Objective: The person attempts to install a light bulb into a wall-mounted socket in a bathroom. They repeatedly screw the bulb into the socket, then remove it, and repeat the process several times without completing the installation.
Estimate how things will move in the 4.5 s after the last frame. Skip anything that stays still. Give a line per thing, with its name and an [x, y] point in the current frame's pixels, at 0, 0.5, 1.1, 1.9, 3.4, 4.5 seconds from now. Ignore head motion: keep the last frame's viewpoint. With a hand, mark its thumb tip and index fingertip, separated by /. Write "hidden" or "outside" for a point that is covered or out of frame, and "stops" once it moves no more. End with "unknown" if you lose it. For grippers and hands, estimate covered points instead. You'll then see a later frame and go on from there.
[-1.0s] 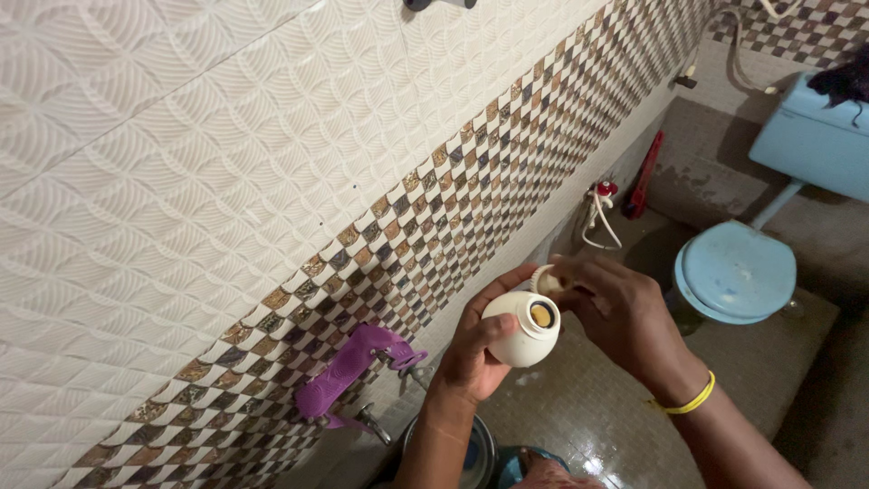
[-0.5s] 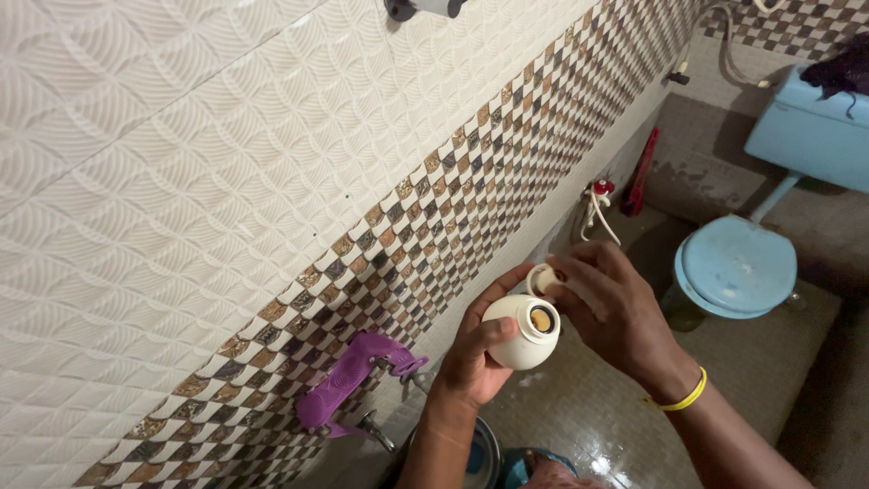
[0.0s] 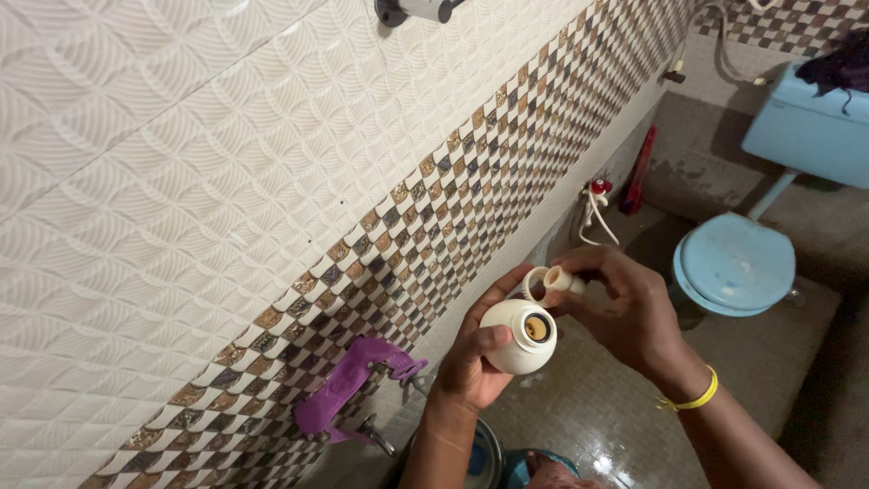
cream ribbed bulb holder cap: [551, 283] [545, 287] [551, 297] [567, 285] [544, 302] hidden
left hand: [502, 328]/[530, 269] [510, 340]/[533, 274] [517, 349]/[541, 279] [509, 337]/[541, 282] [514, 311]/[511, 276] [504, 289]/[526, 297]
right hand: [553, 303]/[561, 266] [554, 312]/[549, 283] [558, 318]/[553, 288] [564, 302]/[559, 276] [555, 341]/[543, 280] [559, 339]/[528, 305]

